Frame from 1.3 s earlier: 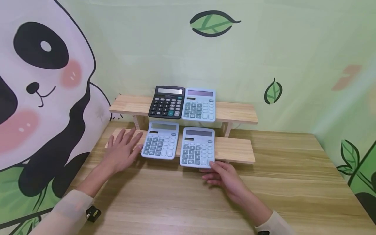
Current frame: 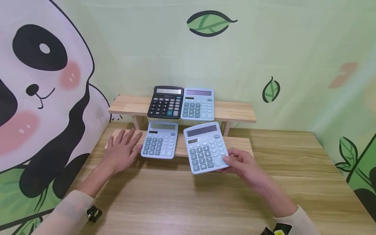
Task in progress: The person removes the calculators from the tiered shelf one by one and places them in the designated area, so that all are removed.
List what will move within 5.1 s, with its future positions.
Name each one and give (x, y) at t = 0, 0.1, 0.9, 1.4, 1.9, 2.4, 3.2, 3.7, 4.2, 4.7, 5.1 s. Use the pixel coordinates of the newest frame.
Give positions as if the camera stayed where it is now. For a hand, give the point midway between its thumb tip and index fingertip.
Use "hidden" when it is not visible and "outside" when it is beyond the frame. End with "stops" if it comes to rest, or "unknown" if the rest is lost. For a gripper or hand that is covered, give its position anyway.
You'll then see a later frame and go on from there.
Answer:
light blue calculator: (207, 148) (212, 146) (277, 118) (283, 123) (273, 134) (269, 139) stops
right hand: (216, 153) (222, 151) (278, 130) (282, 133) (275, 141) (270, 145) (271, 146) stops

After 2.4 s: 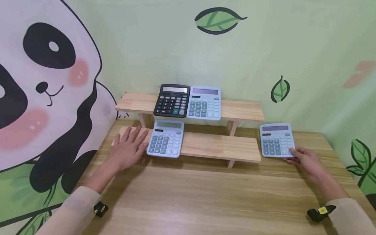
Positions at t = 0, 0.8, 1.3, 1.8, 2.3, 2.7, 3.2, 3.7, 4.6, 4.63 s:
right hand: (278, 146) (279, 147) (280, 147) (280, 147) (280, 148) (280, 149) (280, 149) (281, 143) (226, 128) (224, 128)

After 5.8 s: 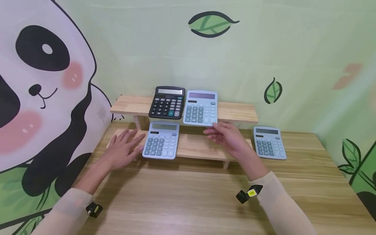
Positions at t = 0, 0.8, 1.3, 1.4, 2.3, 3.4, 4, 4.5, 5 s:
light blue calculator: (201, 108) (202, 110) (203, 114) (204, 117) (204, 119) (264, 113) (301, 122) (306, 135) (306, 140)
right hand: (206, 125) (208, 121) (207, 124) (208, 126) (208, 126) (261, 122) (296, 130) (302, 141) (303, 145)

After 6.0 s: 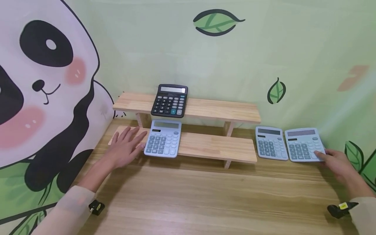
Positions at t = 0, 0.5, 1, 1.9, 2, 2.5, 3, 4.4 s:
right hand: (307, 148) (308, 151) (308, 150) (307, 151) (308, 151) (299, 138) (244, 126) (181, 118)

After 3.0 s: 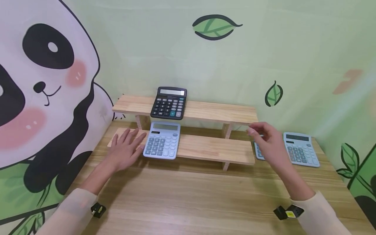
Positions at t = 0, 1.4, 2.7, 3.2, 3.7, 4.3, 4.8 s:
black calculator: (169, 103) (169, 103) (172, 107) (177, 112) (177, 113) (177, 114) (182, 116)
right hand: (242, 127) (180, 120) (180, 123) (185, 130) (185, 128) (184, 119) (188, 121)

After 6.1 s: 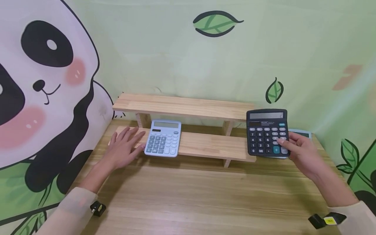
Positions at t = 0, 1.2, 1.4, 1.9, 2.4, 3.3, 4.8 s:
black calculator: (267, 133) (280, 165) (279, 166) stops
right hand: (267, 135) (279, 163) (278, 164) (279, 166) (280, 169) (271, 154) (174, 155)

